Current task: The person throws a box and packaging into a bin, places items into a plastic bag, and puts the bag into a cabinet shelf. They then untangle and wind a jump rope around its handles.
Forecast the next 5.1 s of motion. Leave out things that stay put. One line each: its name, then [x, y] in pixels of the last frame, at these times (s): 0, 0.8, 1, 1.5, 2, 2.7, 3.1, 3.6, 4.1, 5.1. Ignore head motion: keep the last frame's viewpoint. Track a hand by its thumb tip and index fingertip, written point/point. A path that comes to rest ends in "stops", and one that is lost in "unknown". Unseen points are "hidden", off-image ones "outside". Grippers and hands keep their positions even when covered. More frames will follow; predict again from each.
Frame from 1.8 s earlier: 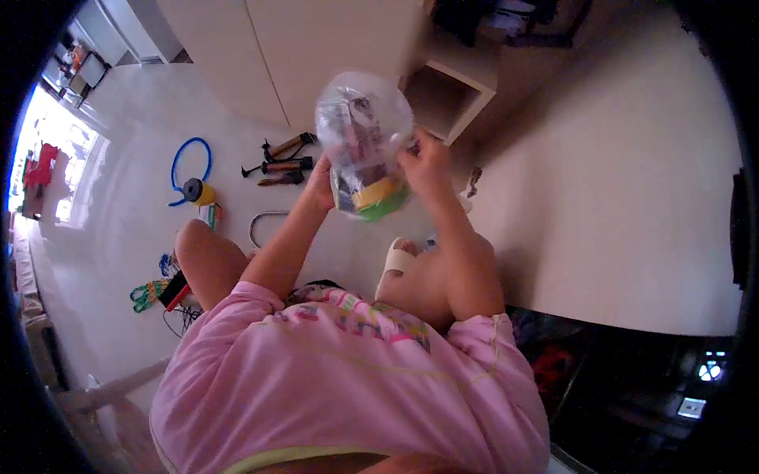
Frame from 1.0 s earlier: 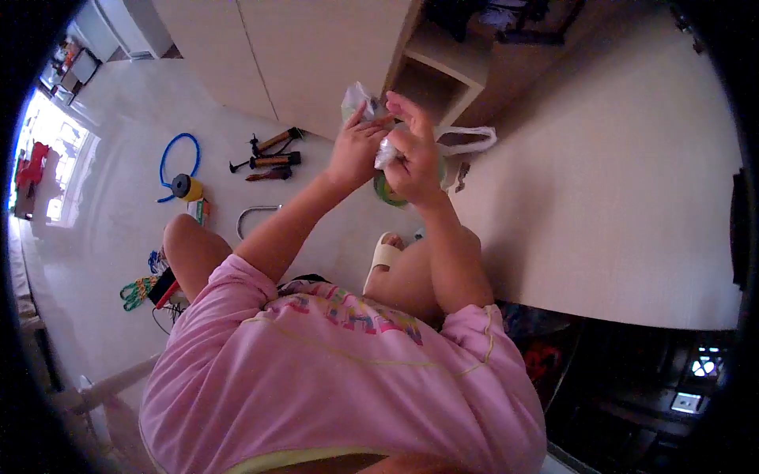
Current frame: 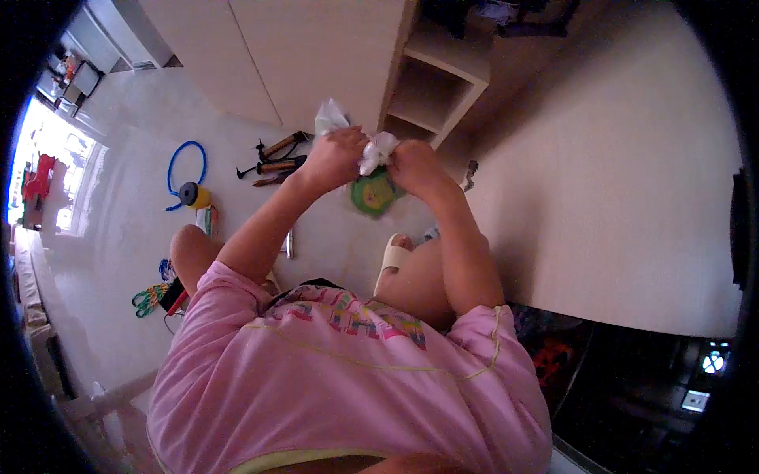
clear plastic bag of items: [374, 172] [448, 76] [463, 108] [483, 87] [474, 35] [482, 42] [464, 42] [459, 47] [468, 39] [462, 39]
left hand: [358, 163]/[366, 140] [517, 112]/[524, 108] [526, 98]/[537, 97] [510, 42]/[514, 45] [503, 72]/[511, 56] [482, 73]/[498, 53] [455, 63]/[460, 39] [430, 61]/[428, 49] [467, 13]/[444, 1] [190, 168]/[189, 157]
right hand: [389, 165]/[392, 161] [496, 108]/[489, 97] [513, 109]/[506, 98] [516, 91]/[510, 83] [496, 32]/[487, 28] [496, 49]/[496, 41] [467, 39]/[471, 48] [473, 53]/[485, 33] [459, 60]/[462, 46] [424, 70]/[420, 60]

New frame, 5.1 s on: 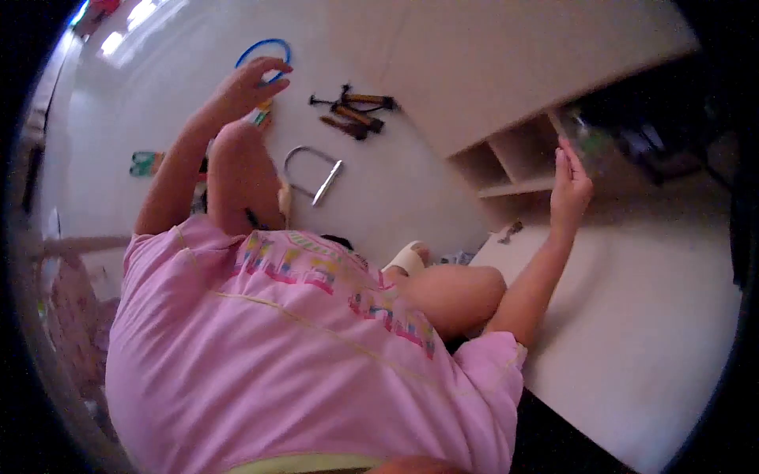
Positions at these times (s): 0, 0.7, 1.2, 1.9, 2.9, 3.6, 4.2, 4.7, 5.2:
beige rope bundle: hidden [213, 137] [213, 137] [213, 137] [213, 137] [213, 137] [217, 138] [260, 97] [422, 146]
red brush with black bristles: hidden [190, 185] [190, 185] [199, 215] [207, 230] stops
black jump rope: hidden [180, 222] [193, 220] [222, 259] stops
green pouch with purple trim: hidden [140, 202] [140, 202] [140, 202] [212, 204] [224, 207] stops
left hand: [284, 82]/[287, 69] [194, 245]/[184, 243] [213, 228]/[209, 229] [192, 221]/[189, 219] [216, 215]/[206, 213] [201, 147]/[198, 136] [221, 135]/[223, 127] [234, 78]/[261, 93] [423, 166]/[428, 165]
right hand: [559, 152]/[559, 139] [363, 244]/[364, 229] [350, 247]/[354, 234] [355, 252]/[357, 240] [353, 248]/[354, 237] [361, 246]/[362, 237] [351, 232]/[356, 227] [302, 175]/[318, 114] [421, 159]/[428, 139]

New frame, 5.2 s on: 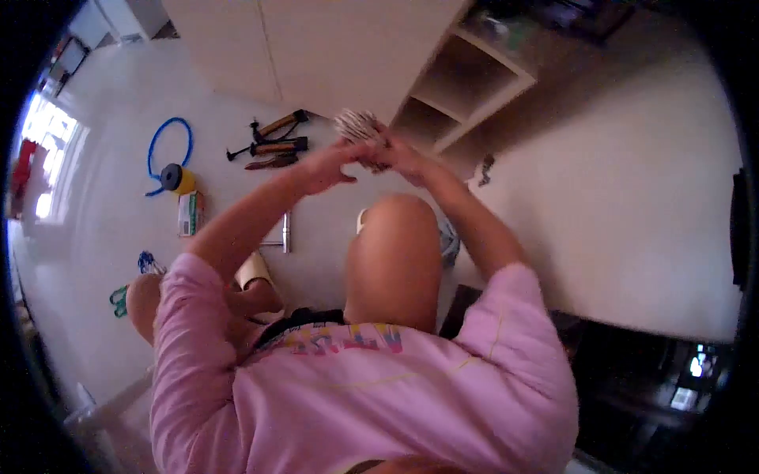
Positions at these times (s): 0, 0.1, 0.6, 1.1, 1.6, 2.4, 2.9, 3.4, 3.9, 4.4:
beige rope bundle: [362, 135] [377, 166] hidden hidden hidden hidden hidden hidden hidden hidden
bunch of green, yellow and blue rope nets: [128, 288] [128, 288] [128, 288] [128, 288] [128, 288] [154, 279] [180, 275] [183, 278] [167, 248] [218, 137]
left hand: [370, 156]/[376, 151] [378, 179]/[376, 170] [384, 181]/[386, 182] [352, 168]/[355, 171] [291, 165]/[289, 160] [152, 277]/[147, 282] [184, 283]/[179, 283] [165, 288]/[161, 285] [143, 266]/[139, 262] [152, 203]/[166, 165]
right hand: [364, 150]/[363, 124] [380, 170]/[369, 166] [418, 112]/[435, 106] [403, 114]/[414, 108] [399, 134]/[404, 129] [339, 115]/[331, 111] [287, 158]/[279, 149] [284, 162]/[276, 154] [280, 169]/[262, 147] [194, 231]/[170, 153]

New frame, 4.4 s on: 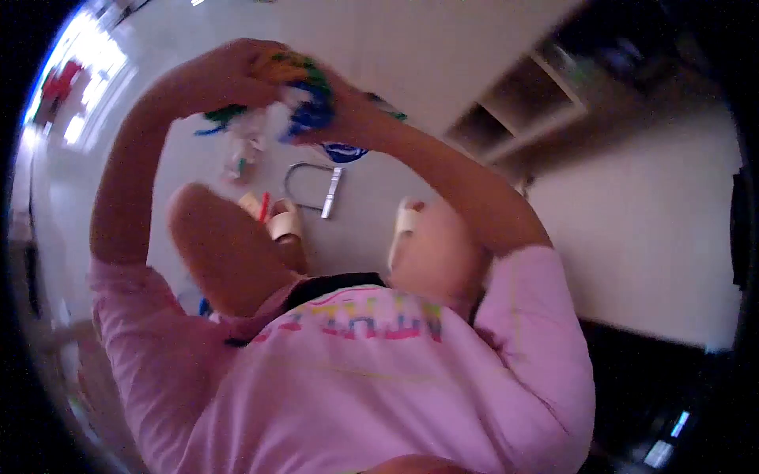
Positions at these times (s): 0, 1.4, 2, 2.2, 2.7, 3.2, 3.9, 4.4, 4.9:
bunch of green, yellow and blue rope nets: [294, 92] [367, 71] [345, 80] [346, 68] [430, 74] [484, 131] stops
red brush with black bristles: [224, 265] [224, 265] [224, 265] [224, 265] [224, 265] [224, 265] [224, 265] [234, 265] [242, 264]
left hand: [266, 101]/[289, 76] [367, 46]/[379, 51] [335, 71]/[362, 75] [352, 62]/[373, 66] [445, 106]/[442, 102] [462, 145]/[458, 146] [409, 157]/[407, 158] [197, 140]/[202, 136] [248, 303]/[226, 287]
right hand: [295, 140]/[296, 68] [356, 134]/[354, 103] [369, 121]/[357, 82] [422, 73]/[439, 29] [411, 85]/[408, 78] [491, 123]/[493, 126] [485, 123]/[493, 117] [453, 154]/[448, 144] [383, 164]/[372, 144]

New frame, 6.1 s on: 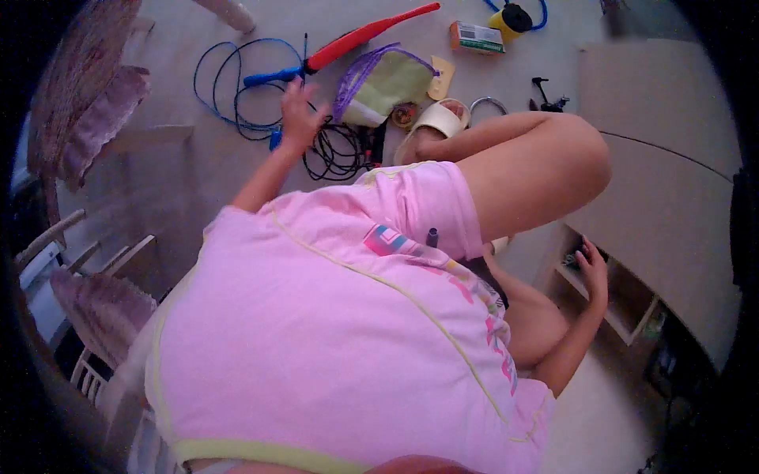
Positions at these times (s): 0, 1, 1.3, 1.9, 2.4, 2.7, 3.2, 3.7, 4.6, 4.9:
blue jump rope: [251, 87] [251, 87] [262, 86] [222, 80] [671, 123] [667, 298] [644, 299] [617, 381] [623, 331] [618, 331]
left hand: [328, 107]/[315, 86] [278, 149]/[277, 128] [280, 130]/[281, 116] [221, 16]/[222, 17] unknown
right hand: [579, 254]/[586, 238] [576, 261]/[583, 243] [576, 263]/[584, 245] [554, 278]/[564, 254] [616, 286]/[639, 271] [656, 322]/[672, 296] [658, 316]/[661, 300] [631, 371]/[626, 369] [650, 323]/[646, 327] [657, 308]/[658, 306]

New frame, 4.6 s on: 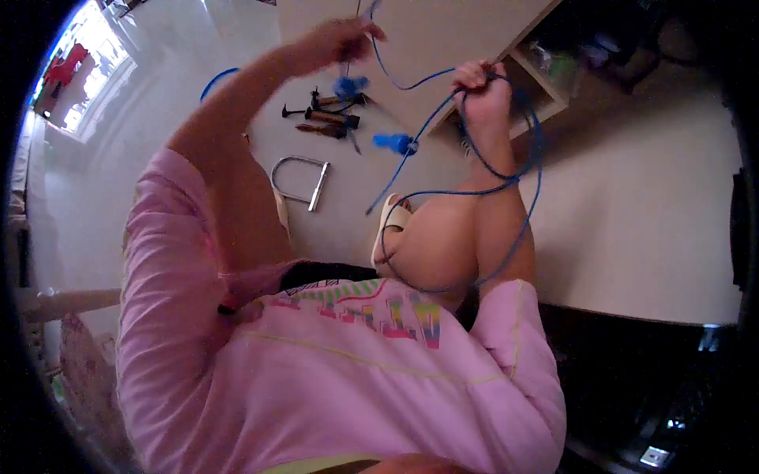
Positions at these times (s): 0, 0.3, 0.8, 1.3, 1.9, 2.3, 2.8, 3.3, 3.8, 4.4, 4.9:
blue jump rope: [457, 113] [441, 124] [360, 98] [349, 110] [314, 69] [345, 115] [341, 114] [305, 40] [311, 43] [362, 115] [302, 78]
left hand: [368, 33]/[378, 44] [419, 107]/[425, 134] [343, 107]/[357, 94] [373, 105]/[357, 126] [284, 3]/[296, 0] [378, 92]/[370, 121] [353, 29]/[331, 53] [351, 9]/[350, 30] outside/[341, 3] [399, 94]/[382, 123] outside
right hand: [493, 61]/[488, 70] [480, 49]/[461, 49] [448, 131]/[463, 92] [401, 95]/[408, 100] [336, 179]/[340, 180] [393, 92]/[396, 97] [394, 102]/[401, 107] [339, 130]/[337, 116] [323, 189]/[326, 187] [431, 95]/[436, 92] [368, 141]/[374, 137]

